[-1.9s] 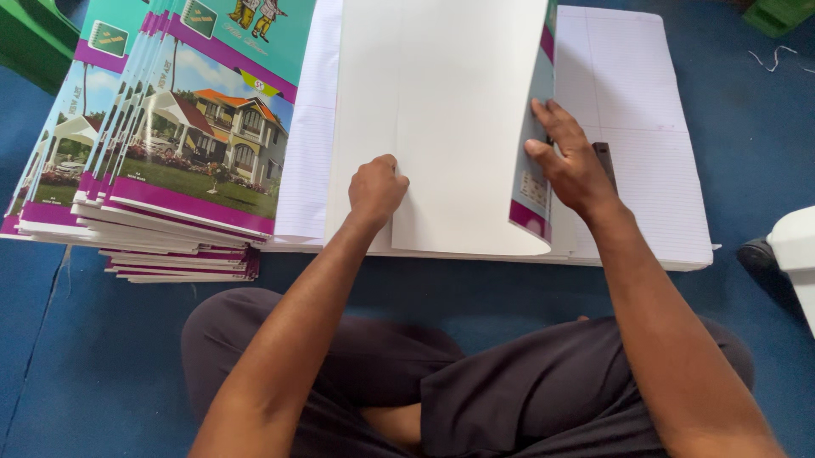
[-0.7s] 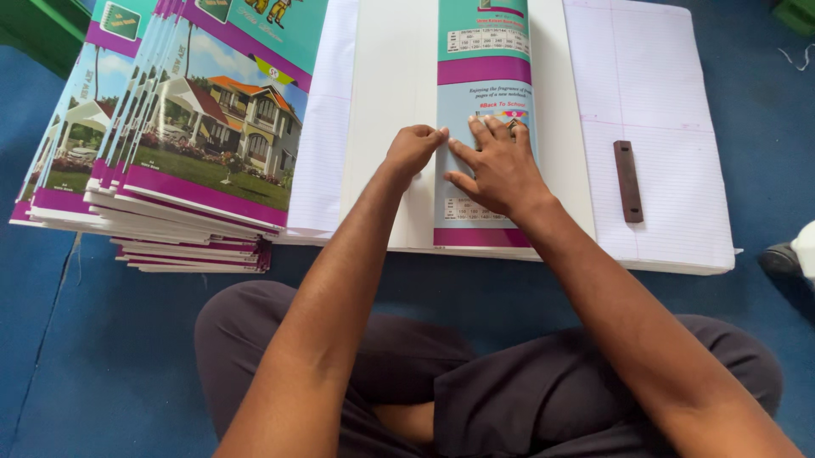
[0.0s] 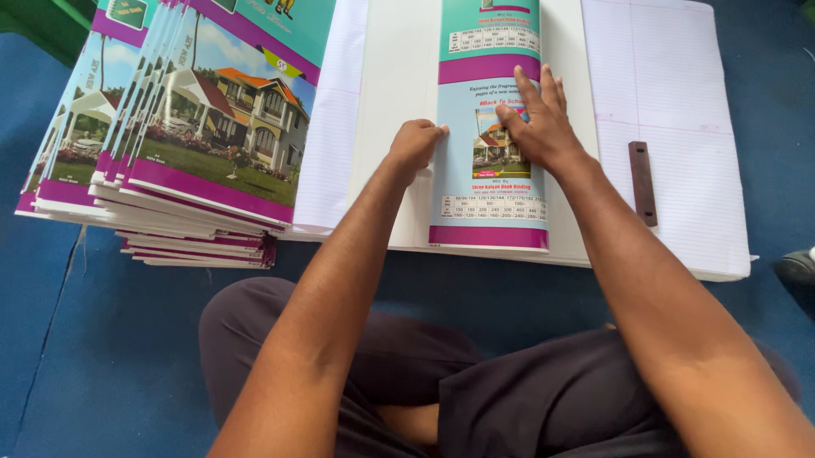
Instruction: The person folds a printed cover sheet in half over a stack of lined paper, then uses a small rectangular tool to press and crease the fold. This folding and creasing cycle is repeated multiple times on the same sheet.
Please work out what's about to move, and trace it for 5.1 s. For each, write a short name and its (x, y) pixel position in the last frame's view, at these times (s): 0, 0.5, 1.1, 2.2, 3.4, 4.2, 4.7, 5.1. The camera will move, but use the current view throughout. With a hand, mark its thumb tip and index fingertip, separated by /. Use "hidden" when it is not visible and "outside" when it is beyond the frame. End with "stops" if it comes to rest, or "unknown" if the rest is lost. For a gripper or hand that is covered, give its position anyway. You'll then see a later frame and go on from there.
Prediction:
printed teal and purple cover sheet: (489, 89) (484, 97) (484, 102) (481, 104) (474, 116) (480, 114) (477, 109) (475, 108)
left hand: (448, 126)/(444, 142) (434, 147)/(414, 136) (422, 147)/(413, 139) (443, 147)/(447, 135) (449, 160)/(465, 137) (454, 167)/(467, 136) (447, 162)/(465, 132) (445, 162)/(463, 131)
right hand: (497, 107)/(517, 66) (485, 117)/(506, 77) (482, 123)/(502, 83) (479, 128)/(496, 92) (480, 129)/(497, 92) (505, 125)/(518, 99) (621, 166)/(647, 154) (625, 195)/(648, 179)

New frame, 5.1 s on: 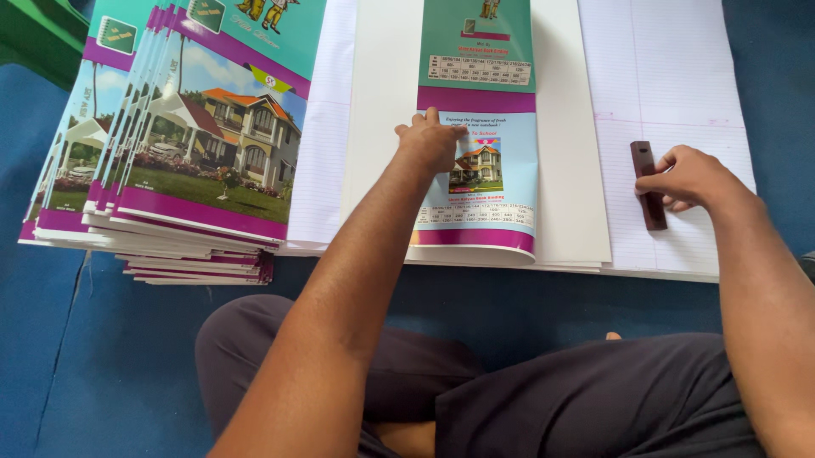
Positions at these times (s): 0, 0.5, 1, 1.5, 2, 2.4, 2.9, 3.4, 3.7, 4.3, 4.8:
printed teal and purple cover sheet: (478, 107) (479, 108) (479, 109) (481, 108) (483, 114) (486, 117) (488, 125) (489, 134) (492, 134) (491, 133) (488, 128)
dark brown rectangular creasing tool: (648, 186) (616, 139) (527, 131) (524, 141) (529, 94) (528, 71) (531, 40) (535, 17) (535, 6) (532, 11) (533, 46)
left hand: (449, 164)/(466, 131) (450, 165)/(468, 131) (451, 167)/(469, 133) (455, 167)/(469, 135) (458, 174)/(472, 139) (463, 174)/(472, 147) (468, 184)/(473, 157) (470, 181)/(475, 164) (471, 188)/(474, 169) (465, 184)/(475, 165) (465, 171)/(475, 153)
right hand: (638, 189)/(661, 171) (616, 147)/(620, 116) (545, 148)/(528, 129) (549, 152)/(522, 146) (543, 105)/(529, 103) (542, 83)/(529, 84) (536, 50)/(535, 56) (544, 30)/(538, 30) (552, 28)/(541, 10) (557, 34)/(548, 21) (561, 71)/(542, 46)

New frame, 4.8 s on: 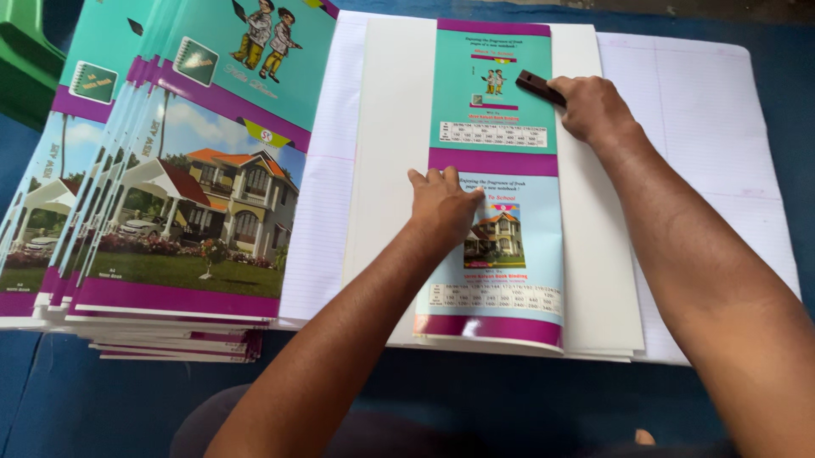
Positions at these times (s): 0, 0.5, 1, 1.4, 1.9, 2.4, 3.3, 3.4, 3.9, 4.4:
printed teal and purple cover sheet: (493, 167) (489, 157) (486, 151) (482, 144) (480, 141) (478, 138) stops
dark brown rectangular creasing tool: (545, 90) (541, 121) (538, 157) (534, 179) (527, 210) (527, 245) (526, 299) (526, 300) (531, 287) (616, 205)
left hand: (468, 212)/(478, 191) (468, 194)/(475, 183) (464, 185)/(473, 175) (457, 185)/(469, 169) (451, 178)/(467, 162) (446, 177)/(465, 161) (445, 177)/(460, 157) (446, 181)/(460, 159) (433, 177)/(447, 161) (483, 189)/(482, 182)
right hand: (569, 108)/(549, 82) (564, 137)/(543, 112) (565, 170)/(538, 145) (560, 189)/(532, 167) (556, 220)/(527, 197) (556, 246)/(522, 228) (553, 287)/(521, 267) (554, 288)/(522, 269) (557, 286)/(529, 248) (628, 226)/(632, 173)

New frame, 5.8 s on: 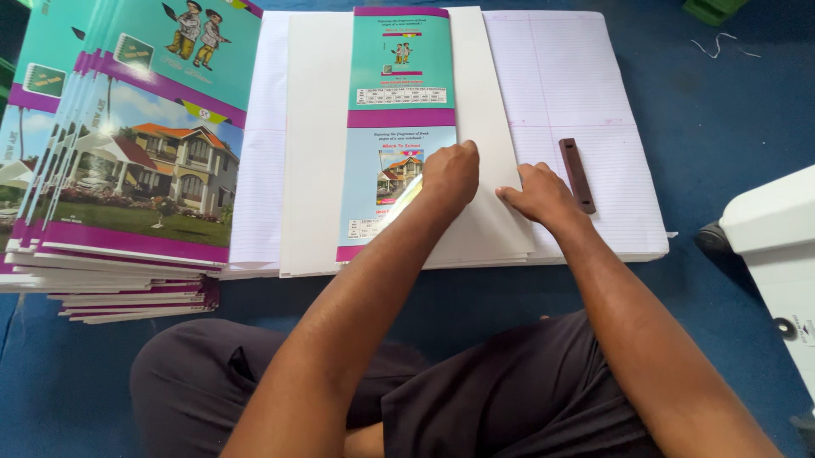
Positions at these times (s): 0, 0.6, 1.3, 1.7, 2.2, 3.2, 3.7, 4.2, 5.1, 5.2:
printed teal and purple cover sheet: (401, 125) (398, 102) (331, 101) (262, 110) (196, 112) (179, 112) stops
printed teal and purple cover sheet: (474, 127) (474, 127) (474, 127) (474, 127) (474, 127) (474, 127) (411, 130) (411, 127) (430, 127) (433, 126)
left hand: (464, 171)/(465, 160) (439, 145)/(444, 145) (318, 76)/(315, 79) (238, 78)/(241, 57) (149, 93)/(160, 67) (159, 120)/(140, 98) (319, 188)/(302, 177) (322, 172)/(301, 179) (334, 178)/(321, 162) (337, 179)/(325, 162)
right hand: (498, 192)/(521, 173) (499, 187)/(521, 178) (495, 191)/(522, 176) (500, 189)/(520, 181) (506, 189)/(521, 189) (511, 192)/(532, 181) (514, 189)/(538, 175) (525, 163)/(527, 157) (550, 136)/(542, 130) (554, 135)/(544, 129)

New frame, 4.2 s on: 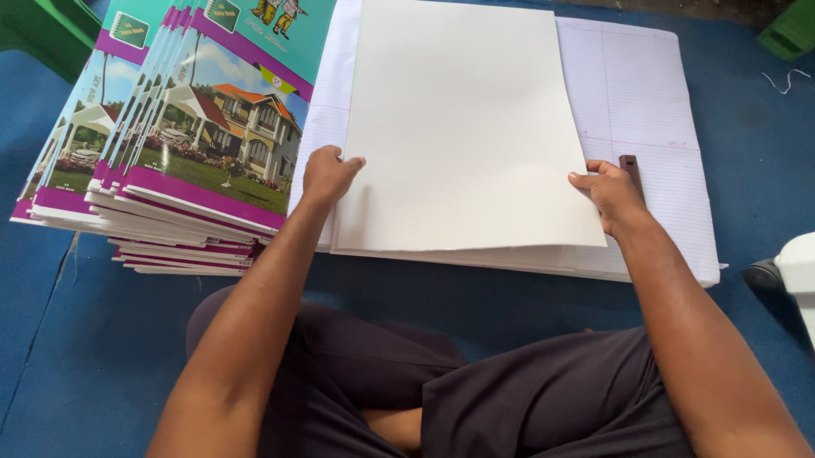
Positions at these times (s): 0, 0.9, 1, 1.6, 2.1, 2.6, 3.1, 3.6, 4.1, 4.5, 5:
printed teal and purple cover sheet: (461, 125) (481, 127) (484, 126) (496, 127) (480, 127) (502, 115) (483, 105) (472, 102) (471, 106) (466, 114) (465, 118)
left hand: (364, 159)/(342, 162) (375, 166)/(364, 148) (378, 167)/(368, 148) (401, 171)/(392, 151) (399, 170)/(397, 164) (410, 173)/(415, 159) (442, 141)/(422, 155) (437, 144)/(424, 148) (430, 149)/(418, 153) (423, 160)/(405, 153) (407, 157)/(402, 151)
right hand: (570, 175)/(572, 170) (604, 151)/(594, 144) (607, 150)/(596, 143) (590, 134)/(587, 121) (549, 157)/(535, 126) (492, 166)/(486, 139) (458, 173)/(455, 149) (466, 146)/(467, 127) (481, 128)/(496, 93) (471, 135)/(486, 100) (468, 138)/(483, 104)

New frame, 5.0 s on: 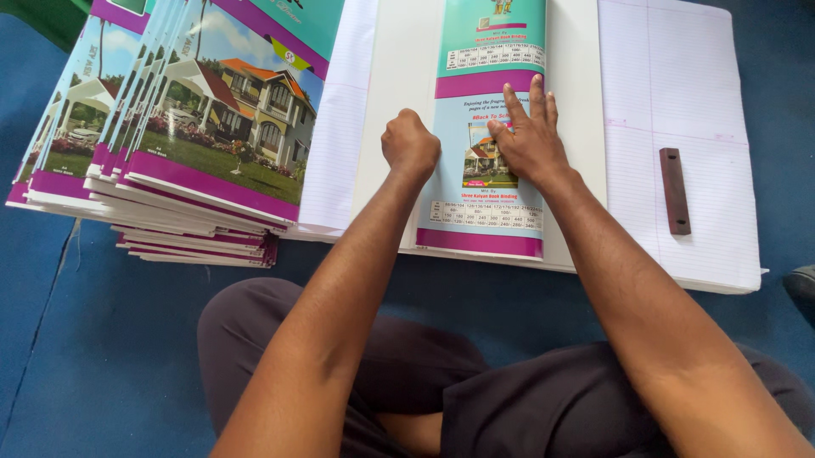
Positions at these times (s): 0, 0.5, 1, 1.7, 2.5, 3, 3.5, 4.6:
printed teal and purple cover sheet: (486, 98) (485, 99) (486, 99) (485, 100) (485, 102) (482, 101) (485, 112) (484, 117)
left hand: (422, 138)/(417, 132) (421, 137)/(417, 132) (421, 139)/(417, 135) (421, 141)/(417, 135) (420, 140)/(417, 134) (452, 149)/(452, 130) (449, 177)/(454, 135) (455, 182)/(466, 137)

